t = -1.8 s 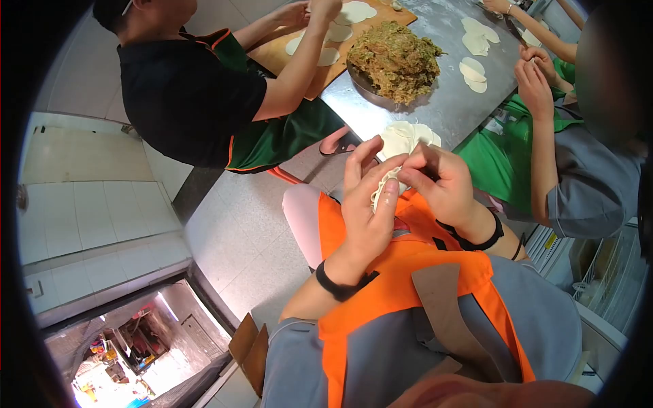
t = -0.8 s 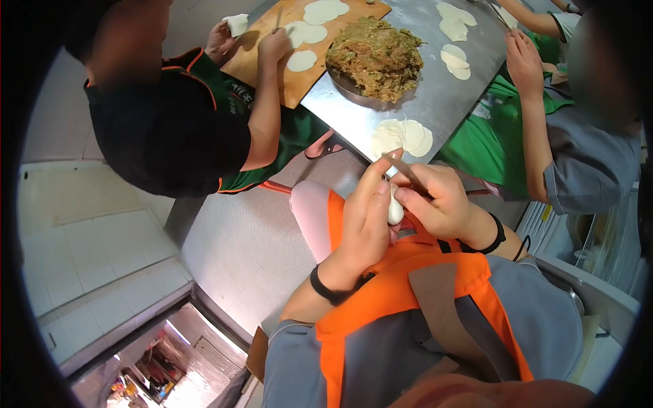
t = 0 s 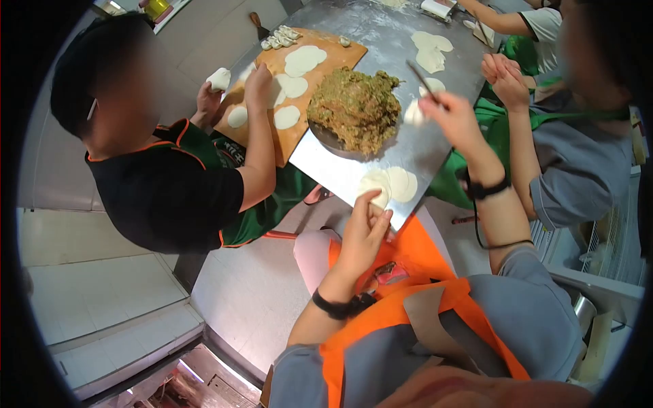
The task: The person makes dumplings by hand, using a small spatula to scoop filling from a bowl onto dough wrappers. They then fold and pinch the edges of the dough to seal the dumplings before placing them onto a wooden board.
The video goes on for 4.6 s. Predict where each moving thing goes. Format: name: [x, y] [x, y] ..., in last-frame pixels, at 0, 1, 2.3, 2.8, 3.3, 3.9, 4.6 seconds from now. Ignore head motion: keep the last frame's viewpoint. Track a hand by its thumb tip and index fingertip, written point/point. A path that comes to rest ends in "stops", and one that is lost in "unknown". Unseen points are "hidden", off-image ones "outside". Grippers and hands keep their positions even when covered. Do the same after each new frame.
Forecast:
small metal spatula: [423, 82] [406, 69] [387, 169] [396, 168] [383, 169] [375, 157] [369, 184]
dumpling wrapper with filling: [374, 187] [378, 189] [382, 201] [372, 202] [390, 209] [370, 160] [356, 175]
left hand: [388, 212]/[382, 195] [372, 191]/[361, 178] [381, 202]/[373, 204] [352, 199]/[357, 198] [385, 203]/[390, 202] [349, 149]/[364, 144] [340, 170]/[358, 162]
right hand: [421, 105]/[424, 107] [408, 87]/[410, 91] [387, 192]/[388, 192] [393, 183]/[393, 187] [393, 187]/[390, 186] [394, 164]/[385, 157] [390, 188]/[383, 187]

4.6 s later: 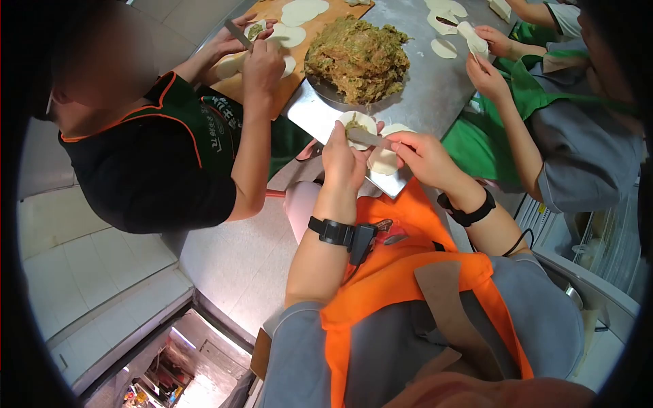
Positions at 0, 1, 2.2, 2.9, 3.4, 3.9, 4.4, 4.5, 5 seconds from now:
small metal spatula: [371, 140] [406, 162] [404, 208] [450, 181] [421, 164] [415, 114] [410, 126] [405, 127] [413, 131]
dumpling wrapper with filling: [357, 130] [378, 180] [411, 253] [411, 208] [406, 194] [420, 131] stops
left hand: [339, 123]/[359, 116] [365, 171]/[391, 167] [402, 227]/[428, 231] [408, 216]/[401, 195] [395, 195]/[395, 191] [389, 150]/[392, 142] [381, 139]/[379, 139] [375, 138]/[375, 138] [381, 150]/[385, 149]
right hand: [395, 146]/[387, 144] [397, 167]/[397, 161] [410, 230]/[402, 218] [425, 199]/[423, 198] [412, 190]/[406, 186] [422, 130]/[424, 126] [402, 147]/[396, 138] [401, 148]/[394, 144] [404, 154]/[401, 151]

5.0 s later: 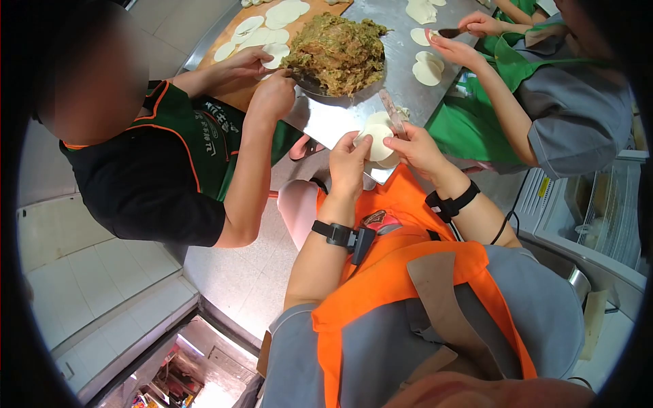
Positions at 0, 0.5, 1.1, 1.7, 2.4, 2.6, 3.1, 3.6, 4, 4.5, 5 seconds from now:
small metal spatula: [393, 114] [381, 88] [354, 104] [365, 113] [366, 143] [358, 148] [398, 116] [423, 124] [419, 157] [390, 174] [421, 118]
dumpling wrapper with filling: [377, 142] [377, 133] [349, 109] [335, 124] [331, 134] [352, 135] [368, 158] [371, 173] [388, 175] [397, 218] [398, 154]
left hand: [364, 135]/[368, 135] [362, 127]/[377, 120] [327, 100]/[347, 94] [313, 118]/[334, 108] [308, 128]/[329, 117] [326, 130]/[348, 119] [383, 162]/[377, 148] [391, 174]/[381, 152] [375, 166]/[394, 156] [386, 188]/[408, 179] [397, 161]/[389, 148]
right hand: [386, 136]/[383, 135] [396, 102]/[392, 96] [376, 112]/[367, 106] [389, 122]/[381, 119] [396, 155]/[383, 143] [389, 148]/[380, 137] [387, 145]/[383, 136] [389, 158]/[387, 152] [392, 164]/[400, 157] [392, 193]/[382, 176] [407, 142]/[402, 142]

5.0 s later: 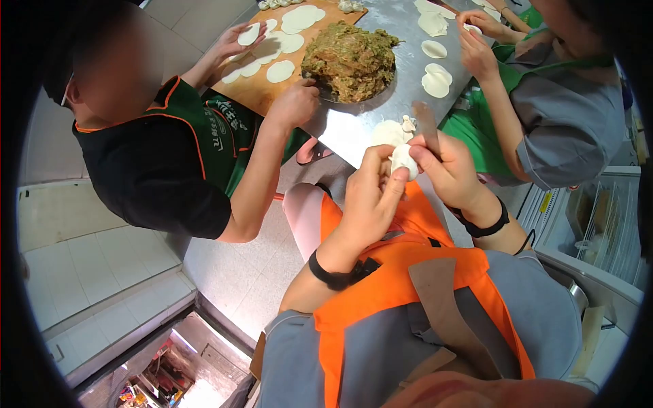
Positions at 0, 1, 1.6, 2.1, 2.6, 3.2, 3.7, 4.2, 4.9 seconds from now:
small metal spatula: [428, 129] outside [405, 52] [420, 58] outside [400, 37] [400, 140] [386, 156] [387, 105]
dumpling wrapper with filling: [408, 123] [408, 123] [408, 123] [408, 67] [331, 0] hidden hidden hidden hidden
dumpling wrapper with filling: [404, 161] [353, 6] hidden hidden hidden hidden hidden hidden hidden
dumpling wrapper with filling: hidden hidden hidden hidden hidden hidden [382, 152] [375, 160] [351, 136]
left hand: [403, 168]/[395, 155] [370, 132]/[368, 134] [374, 135]/[371, 136] [374, 135]/[370, 137] [372, 137]/[368, 137] [378, 131]/[372, 127] [369, 132]/[364, 131] [363, 148]/[382, 143] [337, 129]/[350, 126]
right hand: [413, 151]/[408, 151] [354, 5]/[357, 2] [407, 71]/[411, 74] [407, 60]/[412, 62] outside [402, 55]/[405, 60] [403, 154]/[407, 150] [378, 155]/[383, 152] [393, 124]/[395, 123]

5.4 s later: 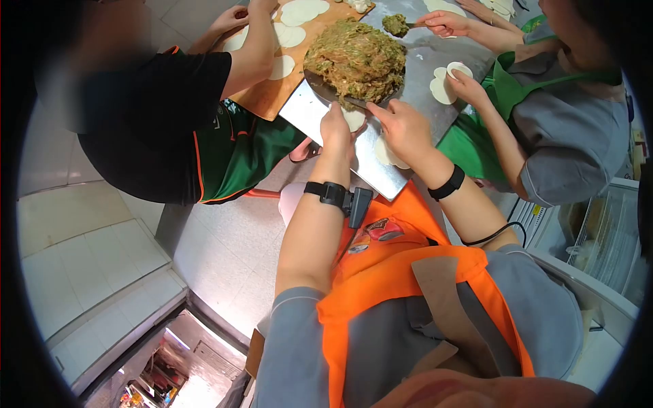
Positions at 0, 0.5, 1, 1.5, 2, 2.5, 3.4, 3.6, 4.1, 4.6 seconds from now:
small metal spatula: [361, 103] [358, 100] [372, 111] [369, 147] [392, 157] [402, 154] [424, 223] [415, 218] [431, 194] [432, 144]
dumpling wrapper with filling: [352, 117] [348, 117] [351, 115] [359, 133] [361, 159] [394, 182] [420, 245] [417, 263] [409, 223] [417, 183]
left hand: [335, 103]/[349, 104] [328, 102]/[346, 104] [333, 104]/[350, 104] [336, 123]/[361, 119] [340, 147]/[362, 140] [387, 182]/[402, 176] [409, 226]/[436, 234] [411, 235]/[433, 237] [417, 216]/[423, 184] [411, 184]/[407, 183]
right hand: [384, 119]/[372, 107] [382, 116]/[371, 104] [387, 124]/[379, 114] [394, 159]/[383, 153] [416, 175]/[413, 168] [411, 177]/[410, 171] [418, 228]/[422, 220] [417, 241]/[413, 229] [422, 210]/[420, 209] [422, 175]/[419, 176]

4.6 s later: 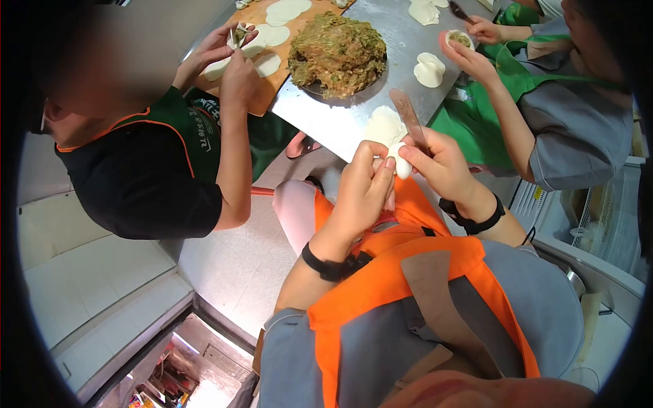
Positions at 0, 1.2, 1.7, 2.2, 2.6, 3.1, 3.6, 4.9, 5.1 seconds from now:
small metal spatula: [410, 120] outside [403, 113] [399, 109] [365, 88] [349, 108] [353, 116] [412, 114] [417, 129]
dumpling wrapper with filling: [385, 126] [385, 126] [385, 138] [381, 145] [362, 141] [345, 109] [334, 117] [374, 172] [371, 177]
left hand: [392, 161]/[389, 161] [375, 133]/[374, 122] [368, 142]/[362, 140] [362, 144]/[356, 136] [359, 135]/[367, 129] [323, 95]/[338, 93] [316, 108]/[334, 104] [390, 173]/[382, 155] [391, 179]/[384, 158]
right hand: [402, 152]/[401, 153] outside [399, 128]/[395, 132] [393, 140]/[399, 141] [390, 101]/[379, 91] [376, 115]/[364, 106] [373, 124]/[363, 117] [393, 155]/[390, 147] [395, 163]/[393, 158]

